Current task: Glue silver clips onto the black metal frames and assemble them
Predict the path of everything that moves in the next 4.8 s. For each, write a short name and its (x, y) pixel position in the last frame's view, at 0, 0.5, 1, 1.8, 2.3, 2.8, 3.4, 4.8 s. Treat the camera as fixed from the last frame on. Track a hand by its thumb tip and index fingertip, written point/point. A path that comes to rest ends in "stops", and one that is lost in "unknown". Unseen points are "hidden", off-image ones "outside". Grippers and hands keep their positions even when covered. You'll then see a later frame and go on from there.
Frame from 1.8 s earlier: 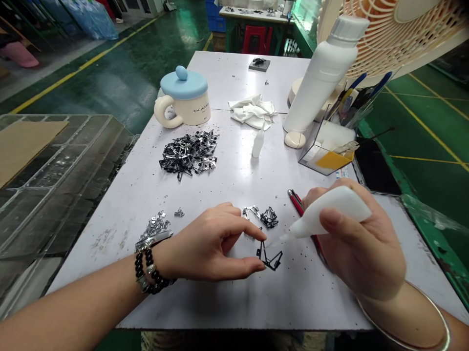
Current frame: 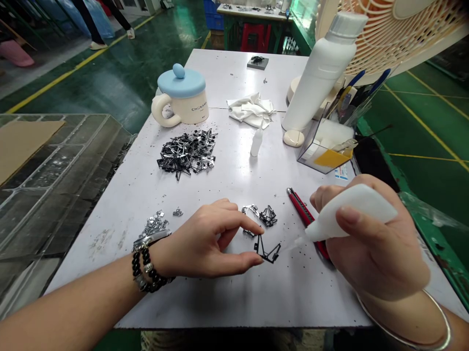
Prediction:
white squeeze glue bottle: (348, 214) (353, 208) (313, 171) (299, 171) (292, 171) stops
black metal frame: (267, 252) (267, 252) (266, 255) hidden hidden hidden (236, 227) (230, 234)
small silver clip: hidden hidden hidden hidden hidden (212, 198) (249, 221) (232, 230)
left hand: (257, 257)/(264, 237) (257, 256)/(264, 237) (258, 271)/(259, 241) (263, 297)/(276, 296) unknown
right hand: (339, 206)/(355, 220) (353, 197)/(365, 213) (301, 178)/(313, 180) (268, 202)/(265, 201) (177, 219)/(170, 224) (215, 201)/(215, 199) (265, 228)/(254, 221) (239, 233)/(237, 234)

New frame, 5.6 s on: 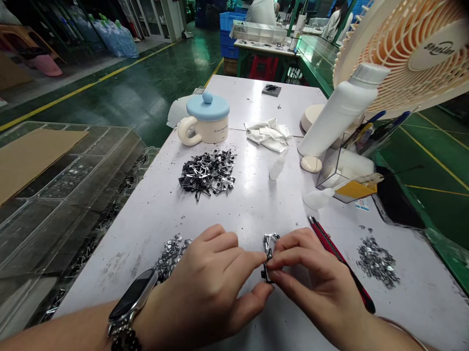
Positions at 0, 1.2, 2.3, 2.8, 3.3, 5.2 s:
black metal frame: (267, 272) (266, 276) (286, 294) (294, 312) (280, 295) (280, 288)
left hand: (266, 276)/(267, 264) (267, 283)/(266, 272) (277, 297)/(275, 278) (282, 317)/(283, 293) (276, 303)/(269, 284) (267, 286)/(277, 276)
right hand: (273, 271)/(271, 272) (272, 276)/(270, 281) unknown

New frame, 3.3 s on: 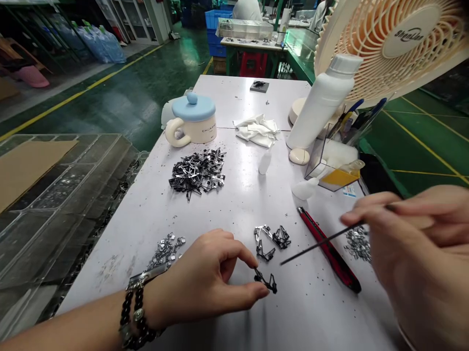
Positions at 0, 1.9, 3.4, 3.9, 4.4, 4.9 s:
black metal frame: (265, 282) (265, 275) hidden hidden (258, 258) (258, 255)
small silver clip: hidden hidden hidden (299, 218) (295, 220) (274, 244)
left hand: (261, 289)/(256, 272) (253, 274)/(261, 264) unknown

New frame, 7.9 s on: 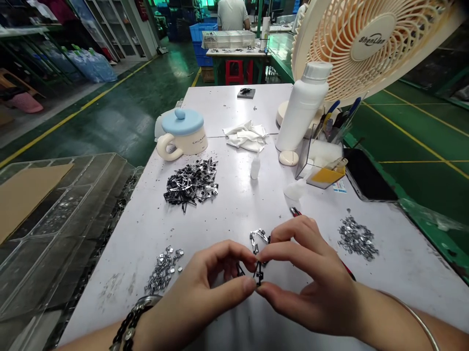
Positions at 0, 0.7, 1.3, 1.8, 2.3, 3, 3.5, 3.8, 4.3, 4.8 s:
black metal frame: (258, 273) (256, 277) (249, 275) (250, 268) (246, 260) (246, 262) (249, 263) (251, 270) (251, 278) (254, 272)
thin dark metal rod tool: hidden hidden hidden (359, 146) (326, 225) (327, 226) hidden hidden hidden hidden
left hand: (259, 279)/(257, 265) (258, 274)/(251, 278) (253, 274)/(246, 278) (248, 266)/(241, 270) (246, 260)/(240, 266) (248, 263)/(241, 268) (251, 264)/(245, 267) (254, 273)/(249, 271) (254, 300)/(255, 278) (241, 288)/(243, 261)
right hand: (265, 276)/(264, 264) (262, 278)/(261, 269) (380, 155)/(399, 132) (361, 149)/(370, 138) (344, 222)/(378, 202) (337, 232)/(365, 221) unknown

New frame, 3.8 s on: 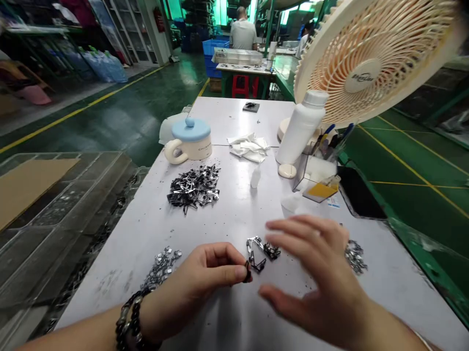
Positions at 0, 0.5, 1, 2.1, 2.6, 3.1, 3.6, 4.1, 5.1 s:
white squeeze glue bottle: (290, 204) (290, 204) (290, 204) (290, 204) (290, 204) (290, 204) (290, 204) (313, 211) (310, 264)
black metal frame: (248, 272) (251, 279) (255, 275) (255, 253) (255, 252) (255, 245) stops
black metal frame: hidden hidden hidden hidden (191, 198) (251, 280) (246, 266) (248, 265) (257, 287)
left hand: (251, 274)/(246, 273) (250, 298)/(251, 279) (238, 288)/(242, 261) (193, 200)/(195, 194) (199, 202)/(198, 200) (231, 291)/(254, 285) (235, 272)/(245, 253) (238, 271)/(246, 253) (246, 292)/(258, 271)
right hand: (271, 265)/(277, 233) (257, 282)/(257, 271) (262, 281)/(262, 261) (268, 251)/(261, 241) (268, 252)/(260, 242) (256, 279)/(253, 262) (284, 224)/(296, 226) (306, 212)/(310, 206) (301, 270)/(305, 261)

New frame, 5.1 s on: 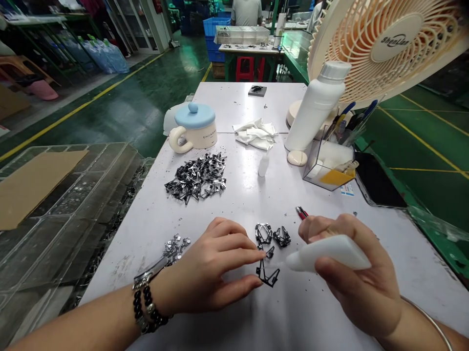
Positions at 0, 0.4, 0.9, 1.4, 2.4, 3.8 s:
white squeeze glue bottle: (328, 254) (328, 258) (329, 259) (338, 243) (345, 249) (284, 196)
black metal frame: (267, 275) (268, 275) (268, 275) (268, 275) (267, 271) outside
left hand: (255, 279)/(268, 260) (256, 280)/(269, 262) (255, 281)/(268, 261) (256, 278)/(270, 260) (254, 275)/(268, 256) outside/(283, 336)
right hand: (318, 260)/(323, 251) (316, 265)/(322, 255) (316, 268)/(323, 257) (334, 243)/(339, 247) (335, 247)/(350, 256) (307, 199)/(326, 194)

